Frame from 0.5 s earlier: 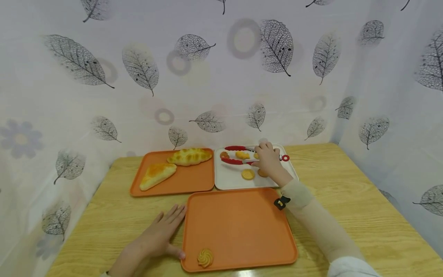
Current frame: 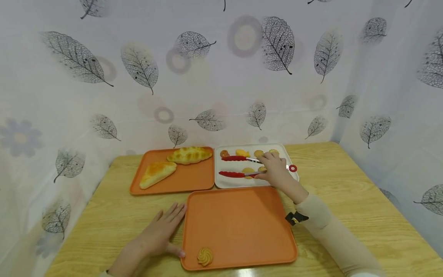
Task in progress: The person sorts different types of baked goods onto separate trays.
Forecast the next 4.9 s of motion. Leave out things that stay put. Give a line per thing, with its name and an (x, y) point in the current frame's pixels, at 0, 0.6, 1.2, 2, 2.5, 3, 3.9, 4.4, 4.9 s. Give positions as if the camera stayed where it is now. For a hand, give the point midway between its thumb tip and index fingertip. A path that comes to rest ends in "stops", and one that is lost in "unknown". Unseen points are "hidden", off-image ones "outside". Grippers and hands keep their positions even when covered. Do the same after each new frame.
red-tipped metal tongs: (255, 167) (255, 191) (249, 220) (237, 228) (239, 218) (248, 193) (257, 174) stops
swirl butter cookie: (205, 256) (205, 256) (205, 256) (205, 254) (209, 240) (214, 202) (226, 174) stops
right hand: (255, 168) (258, 192) (252, 220) (240, 228) (244, 218) (252, 193) (258, 176) stops

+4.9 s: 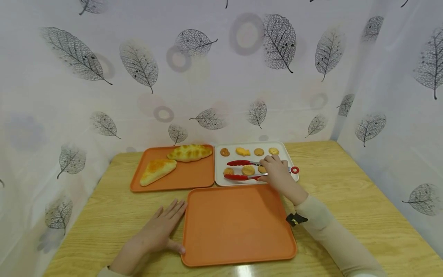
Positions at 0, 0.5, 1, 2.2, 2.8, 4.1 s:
red-tipped metal tongs: (258, 170) (267, 169) (284, 168) (315, 163) (326, 166) hidden
right hand: (259, 173) (269, 171) (286, 171) (316, 165) (329, 170) unknown

